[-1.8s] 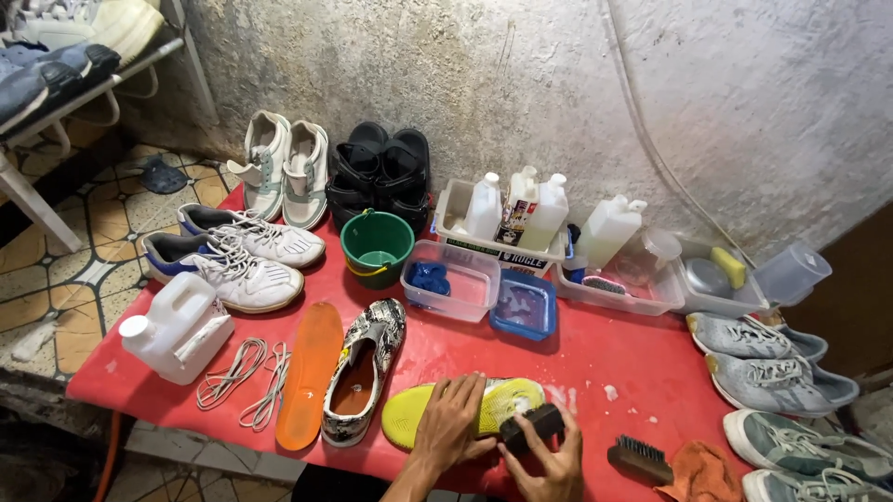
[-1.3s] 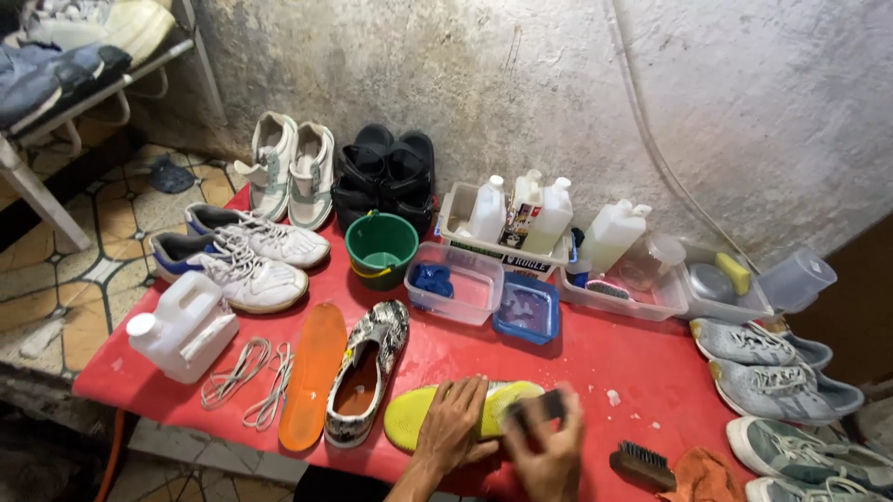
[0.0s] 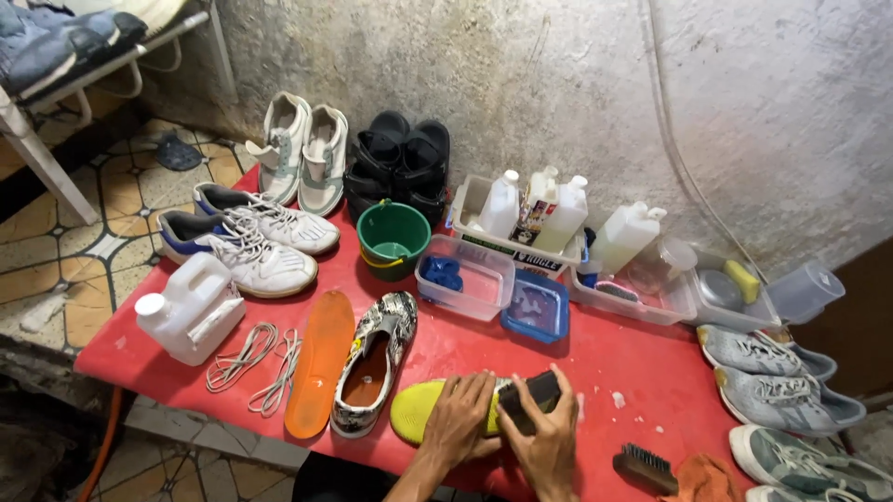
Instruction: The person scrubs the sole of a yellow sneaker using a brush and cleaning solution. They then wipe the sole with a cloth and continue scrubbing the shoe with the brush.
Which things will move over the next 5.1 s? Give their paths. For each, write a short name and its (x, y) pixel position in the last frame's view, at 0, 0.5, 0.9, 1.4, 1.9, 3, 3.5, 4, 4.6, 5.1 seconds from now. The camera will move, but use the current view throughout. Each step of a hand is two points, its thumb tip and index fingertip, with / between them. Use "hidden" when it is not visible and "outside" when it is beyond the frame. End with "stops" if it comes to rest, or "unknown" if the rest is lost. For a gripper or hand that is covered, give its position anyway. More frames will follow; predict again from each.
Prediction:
black scrub brush: (530, 397) (575, 402) (592, 428) (588, 426) (585, 426) (573, 425) (579, 430) (534, 385) (542, 375) (535, 366)
left hand: (500, 442)/(493, 373) (497, 442)/(493, 372) (502, 427)/(480, 368) (502, 431)/(482, 371) (503, 432)/(482, 372) (495, 431)/(484, 368) (498, 431)/(473, 370) (497, 423)/(466, 371) (504, 432)/(476, 367) (503, 432)/(472, 369)
right hand: (502, 408)/(514, 377) (557, 404)/(596, 379) (579, 427)/(611, 414) (577, 424)/(602, 414) (575, 422)/(597, 414) (561, 419)/(583, 408) (565, 427)/(587, 415) (502, 387)/(535, 364) (513, 378)/(546, 358) (505, 380)/(539, 349)

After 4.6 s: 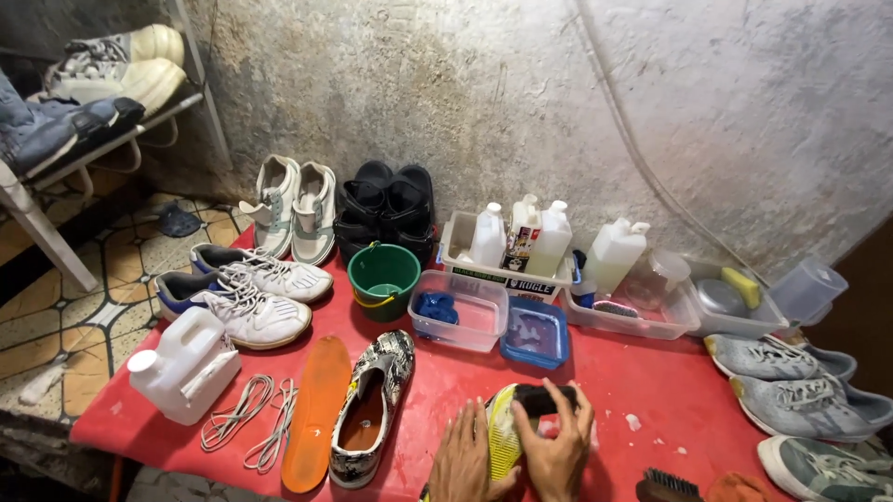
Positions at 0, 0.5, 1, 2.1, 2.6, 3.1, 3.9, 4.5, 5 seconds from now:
yellow-soled sneaker: (491, 449) (492, 450) (479, 465) (480, 470) (479, 470) (483, 467) (485, 465) stops
black scrub brush: (544, 400) (537, 393) (500, 404) (512, 405) (508, 407) (506, 401) (504, 401) (530, 405) (534, 416)
left hand: (517, 471)/(480, 402) (516, 472)/(475, 404) (500, 481)/(480, 426) (524, 478)/(473, 410) (510, 475)/(473, 412) (513, 484)/(473, 410) (500, 485)/(480, 421) (511, 475)/(473, 413) (513, 479)/(474, 410)
right hand: (516, 407)/(546, 381) (508, 410)/(539, 374) (478, 432)/(496, 388) (484, 429)/(508, 392) (483, 435)/(502, 393) (477, 426)/(502, 388) (477, 427)/(494, 388) (499, 422)/(523, 392) (502, 428)/(529, 401)

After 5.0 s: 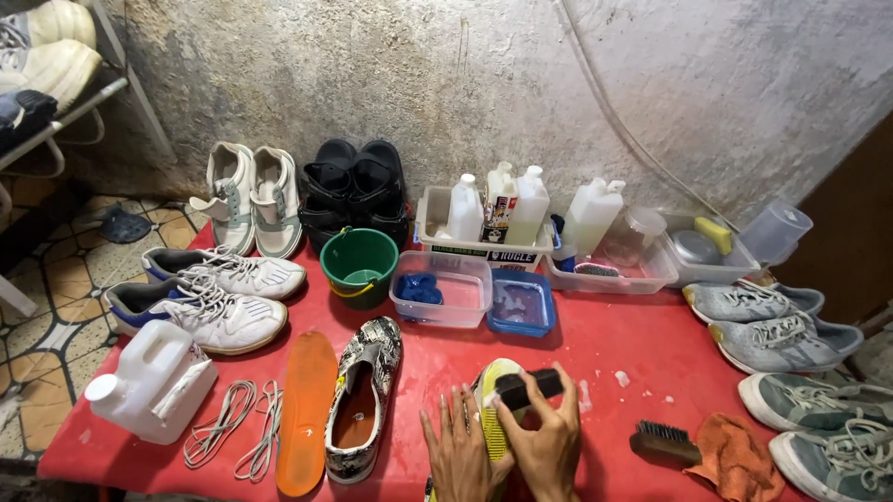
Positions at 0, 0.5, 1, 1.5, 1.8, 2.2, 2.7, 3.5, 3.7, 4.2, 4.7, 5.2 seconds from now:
black scrub brush: (529, 388) (544, 393) (549, 397) (562, 415) (537, 398) (519, 387) (513, 380) (520, 367) (495, 383) (490, 391) (497, 386) (514, 374)
left hand: (512, 449)/(467, 388) (513, 453)/(462, 391) (514, 451)/(463, 391) (508, 450)/(457, 393) (488, 440)/(457, 393) (516, 453)/(458, 394) (509, 451)/(455, 393) (509, 447)/(455, 394) (462, 426)/(456, 396) (463, 424)/(454, 396) (462, 430)/(454, 400) (504, 455)/(452, 398)
right hand: (497, 404)/(522, 374) (515, 403)/(545, 379) (521, 408)/(549, 385) (533, 421)/(563, 403) (502, 415)/(527, 389) (493, 411)/(510, 379) (487, 405)/(502, 372) (490, 393)/(506, 361) (472, 417)/(485, 378) (466, 422)/(475, 384) (475, 412)/(481, 380) (485, 396)/(504, 354)

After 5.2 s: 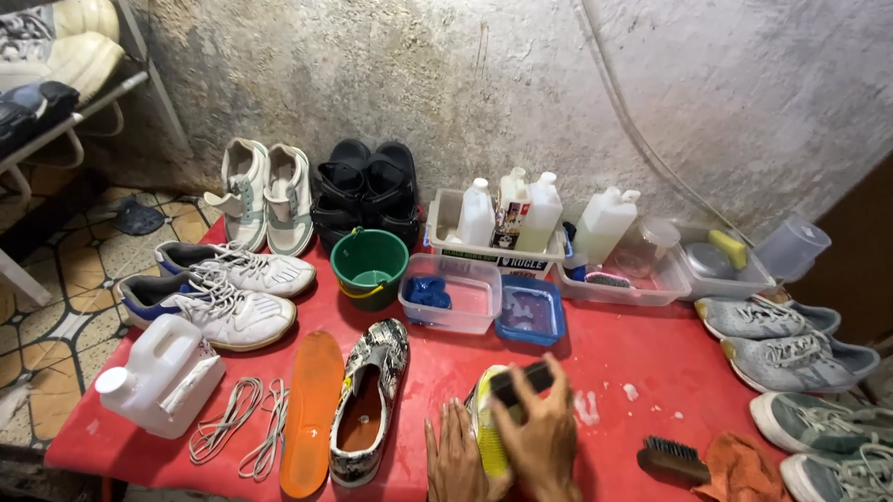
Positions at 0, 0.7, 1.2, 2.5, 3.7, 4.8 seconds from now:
black scrub brush: (522, 383) (513, 383) (512, 383) (520, 380) (569, 430) (576, 431)
orange cloth: (739, 470) (739, 470) (739, 470) (739, 470) (739, 470) (793, 485)
left hand: (507, 464)/(457, 404) (511, 473)/(462, 404) (506, 483)/(464, 407) (518, 468)/(464, 403) (508, 462)/(459, 409) (506, 456)/(471, 397)
right hand: (492, 404)/(513, 363) (488, 401)/(513, 369) (481, 407)/(509, 378) (487, 396)/(512, 380) (535, 445)/(570, 423) (765, 483)/outside

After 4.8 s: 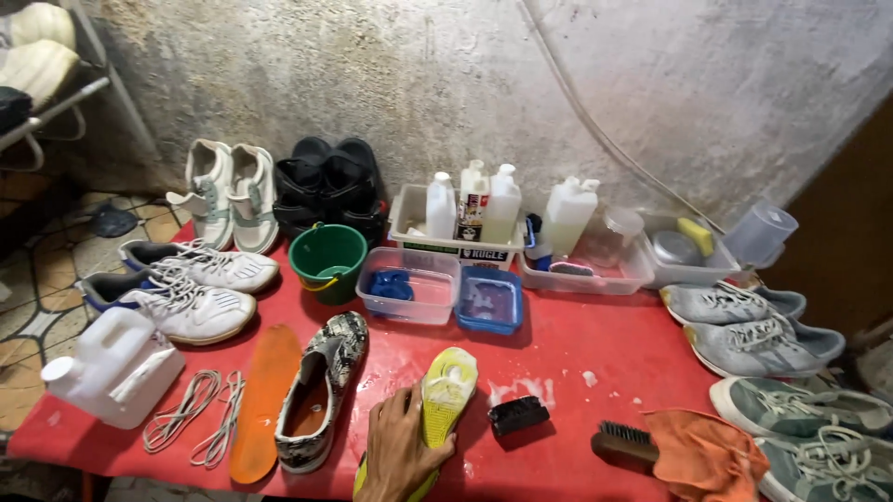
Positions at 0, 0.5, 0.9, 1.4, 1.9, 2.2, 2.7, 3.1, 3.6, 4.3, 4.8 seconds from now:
yellow-soled sneaker: (423, 425) (411, 411) (421, 410) (425, 408) (414, 420) (411, 424) (410, 422) (418, 421) (414, 419) (397, 430) (405, 428)
orange cloth: (705, 453) (602, 425) (533, 393) (454, 357) (449, 375) (450, 395) (446, 392) (472, 421) (451, 350) (456, 400) (449, 393)
left hand: (453, 439)/(421, 382) (438, 423)/(412, 368) (443, 437)/(411, 371) (456, 429)/(418, 376) (458, 436)/(419, 376) (433, 444)/(418, 376) (444, 444)/(416, 376) (448, 443)/(419, 376) (447, 441)/(415, 375) (409, 411)/(403, 362) (422, 420)/(412, 375)
right hand: (688, 455)/(663, 479) (586, 407)/(572, 425) unknown

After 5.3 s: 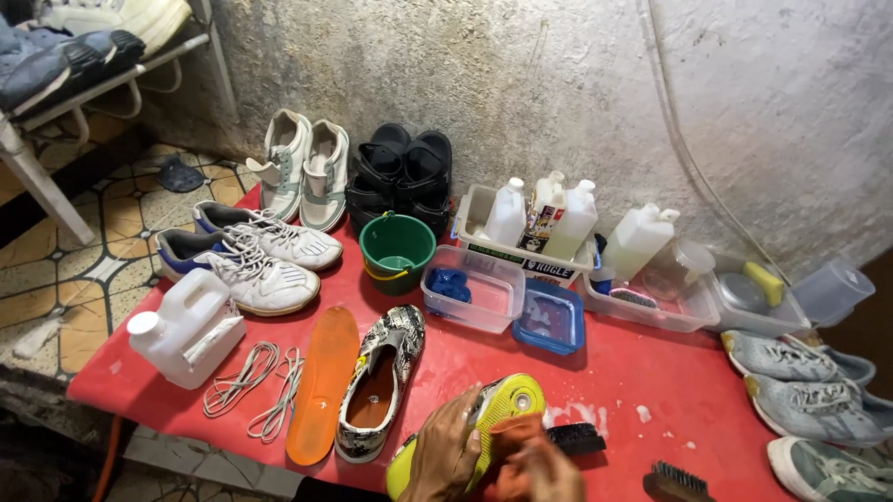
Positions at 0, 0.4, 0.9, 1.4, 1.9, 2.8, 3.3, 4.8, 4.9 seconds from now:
yellow-soled sneaker: (469, 438) (471, 438) (464, 437) (472, 439) (466, 443) (474, 437) (476, 436) (478, 421) (478, 422)
black scrub brush: (576, 439) (576, 439) (576, 439) (576, 439) (576, 439) (576, 439) (576, 439) (544, 297) (551, 285)
orange cloth: (519, 449) (549, 417) (529, 419) (546, 461) (518, 417) (753, 484) (738, 487) stops
left hand: (479, 430)/(480, 386) (504, 459)/(484, 396) (499, 460)/(485, 399) (501, 458)/(484, 404) (473, 431)/(477, 394) (497, 456)/(478, 418) (487, 483)/(470, 405) (458, 416)/(465, 403) (467, 432)/(465, 402)
right hand: (533, 444)/(516, 446) (552, 413)/(550, 383) (521, 452)/(523, 402) (568, 435)/(553, 429) (507, 473)/(504, 403) (768, 464)/(776, 460) (656, 460)/(668, 445) (552, 317)/(554, 290) (556, 305)/(566, 279)

